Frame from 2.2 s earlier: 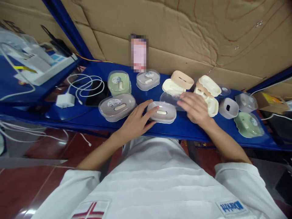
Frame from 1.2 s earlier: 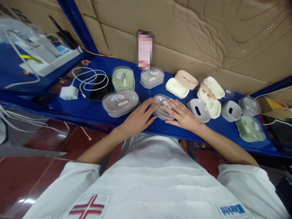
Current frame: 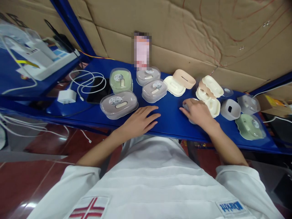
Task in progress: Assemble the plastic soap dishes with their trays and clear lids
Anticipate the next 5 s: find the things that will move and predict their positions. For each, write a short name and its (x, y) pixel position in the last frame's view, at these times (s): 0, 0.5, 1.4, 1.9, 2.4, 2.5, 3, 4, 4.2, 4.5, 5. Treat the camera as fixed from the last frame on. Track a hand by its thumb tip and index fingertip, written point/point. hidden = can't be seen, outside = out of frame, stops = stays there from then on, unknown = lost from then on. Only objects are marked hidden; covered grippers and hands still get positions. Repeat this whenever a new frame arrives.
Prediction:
gray slotted oval tray: (191, 109) (166, 113) (161, 104) (163, 107) (162, 109) stops
cream soap dish base: (174, 86) (174, 86) (184, 104) (165, 119) stops
peach slotted oval tray: (184, 78) (184, 78) (184, 78) (184, 78) (184, 78) (184, 78) (184, 78) (176, 83) (178, 85) (178, 85) (195, 78)
left hand: (156, 121)/(160, 116) (156, 124)/(159, 118) (148, 119)/(145, 110) (151, 118)/(152, 111) (155, 120)/(155, 115) (156, 121)/(156, 116) (154, 120)/(156, 117) stops
right hand: (180, 106)/(182, 104) (183, 101)/(178, 93) (180, 112)/(180, 112) (177, 116)/(178, 118) (170, 123)/(165, 110) (169, 122)/(164, 111) (169, 122)/(162, 113) (184, 101)/(181, 91) (187, 94)/(188, 83) (187, 92)/(185, 84) (191, 88)/(190, 83)

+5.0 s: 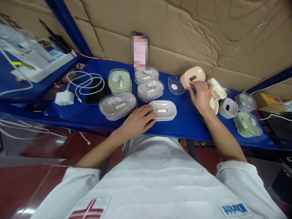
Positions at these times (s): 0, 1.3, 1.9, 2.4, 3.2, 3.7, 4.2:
gray slotted oval tray: (162, 110) (160, 110) (161, 109) (163, 109) (172, 84) (171, 83) (171, 82)
clear lid with sticker: (176, 86) (160, 107) (161, 107) (163, 106) (172, 82) (171, 81) (171, 80)
gray soap dish with cream base: (118, 107) (118, 107) (118, 107) (118, 107) (144, 110) (159, 108) (157, 108)
clear lid with sticker: (118, 104) (118, 104) (118, 104) (118, 104) (144, 108) (159, 106) (158, 106)
left hand: (153, 120)/(157, 118) (155, 120)/(156, 107) (154, 118)/(157, 106) (153, 118)/(156, 108) (144, 117)/(149, 111) (159, 117)/(163, 110) (157, 117)/(161, 110)
right hand: (190, 88)/(188, 82) (168, 120)/(161, 106) (171, 117)/(163, 105) (170, 119)/(165, 105) (171, 86)/(174, 78) (170, 87)/(172, 77) (169, 89)/(173, 78)

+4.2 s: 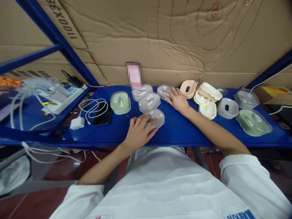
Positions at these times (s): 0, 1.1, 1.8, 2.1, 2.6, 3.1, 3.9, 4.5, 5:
gray soap dish with cream base: (153, 120) (167, 112) (167, 112) (167, 112) (173, 97) (171, 115) (168, 112) (171, 112) (164, 112)
clear lid with sticker: (153, 117) (167, 110) (167, 110) (167, 109) (173, 93) (181, 95) (180, 89) stops
left hand: (155, 128)/(157, 121) (165, 119)/(170, 113) (166, 119)/(170, 112) (165, 119)/(170, 112) (166, 108)/(163, 98) (165, 122)/(169, 115) (163, 116)/(165, 110) (162, 123)/(166, 116) (162, 121)/(161, 114)
right hand: (164, 100)/(166, 89) (165, 97)/(161, 91) (163, 95)/(163, 87) (163, 94)/(166, 86) (173, 106)/(175, 93) (177, 101)/(178, 94) (170, 116)/(170, 112) (175, 117)/(174, 112) (168, 120)/(159, 115)

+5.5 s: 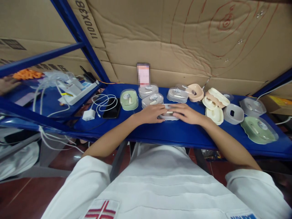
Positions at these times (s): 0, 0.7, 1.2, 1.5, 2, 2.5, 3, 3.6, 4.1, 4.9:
gray soap dish with cream base: (170, 113) (170, 112) (170, 111) (169, 112) (168, 112) (167, 111) (167, 109) (170, 109) (170, 108) (177, 106)
clear lid with sticker: (186, 91) (182, 93) (179, 94) (170, 106) (168, 109) (167, 109) (168, 107) (170, 106) (170, 106) (177, 104)
left hand: (164, 119)/(163, 116) (164, 118)/(163, 115) (164, 117)/(166, 106) (163, 117)/(167, 104) (162, 116)/(164, 107) (162, 117)/(161, 109) (163, 116)/(162, 108) (165, 113)/(166, 105) (165, 113)/(166, 105) (148, 84)/(138, 69)
right hand: (175, 113)/(168, 108) (183, 100)/(183, 92) (182, 99)/(183, 91) (177, 113)/(174, 103) (175, 117)/(169, 106) (171, 118)/(168, 105) (171, 117)/(167, 105) (174, 114)/(170, 101) (174, 116)/(172, 101) (180, 112)/(181, 100)

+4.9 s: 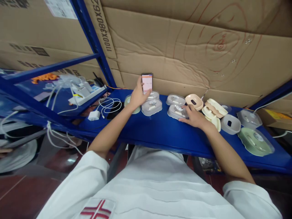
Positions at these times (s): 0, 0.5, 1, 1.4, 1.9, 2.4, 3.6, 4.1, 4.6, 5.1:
peach slotted oval tray: (194, 102) (194, 102) (194, 102) (194, 102) (193, 101) (180, 99) (180, 122) (178, 111) (170, 115) (171, 118)
gray soap dish with cream base: (177, 113) (177, 112) (177, 112) (177, 112) (178, 113) (168, 104) stops
clear lid with sticker: (177, 111) (177, 110) (177, 110) (177, 110) (179, 110) (168, 102) stops
cream soap dish base: (214, 123) (214, 123) (214, 123) (214, 123) (214, 123) (214, 123) (211, 125) (171, 126) (171, 122) (170, 123)
left hand: (151, 91)/(143, 78) (150, 85)/(144, 72) (155, 86)/(142, 73) (155, 87)/(143, 72) (173, 117)/(180, 112) (174, 123)/(178, 118) (179, 129)/(180, 125) (177, 118)/(177, 114) (177, 122)/(179, 119) (163, 125)/(168, 121)
right hand: (179, 119)/(182, 108) (179, 118)/(181, 107) (179, 118)/(180, 107) (178, 118)/(179, 107) (193, 107)/(195, 103) (191, 103)/(191, 95) (199, 123)/(206, 123) (176, 130)/(174, 129) (178, 122)/(179, 120) (176, 125)/(169, 120)

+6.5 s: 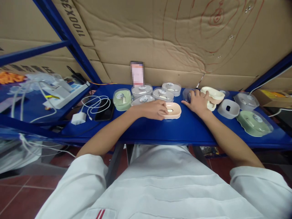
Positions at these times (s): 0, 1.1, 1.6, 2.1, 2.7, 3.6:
peach slotted oval tray: (171, 111) (167, 112) (168, 111) (175, 109) (192, 91) (193, 91)
gray soap dish with cream base: (163, 96) (163, 96) (163, 96) (163, 96) (163, 96) (171, 100)
clear lid with sticker: (163, 94) (163, 94) (163, 94) (163, 94) (163, 94) (171, 98)
clear lid with sticker: (190, 95) (167, 110) (168, 108) (175, 106) (192, 89) (194, 89)
left hand: (163, 118)/(168, 116) (165, 120)/(170, 105) (164, 119)/(169, 106) (170, 117)/(174, 101) (168, 109)/(172, 95) (168, 106)/(170, 99)
right hand: (183, 99)/(190, 92) (171, 120)/(165, 108) (168, 121)/(162, 109) (175, 117)/(169, 106) (187, 97)/(187, 88) (175, 108)/(173, 97)

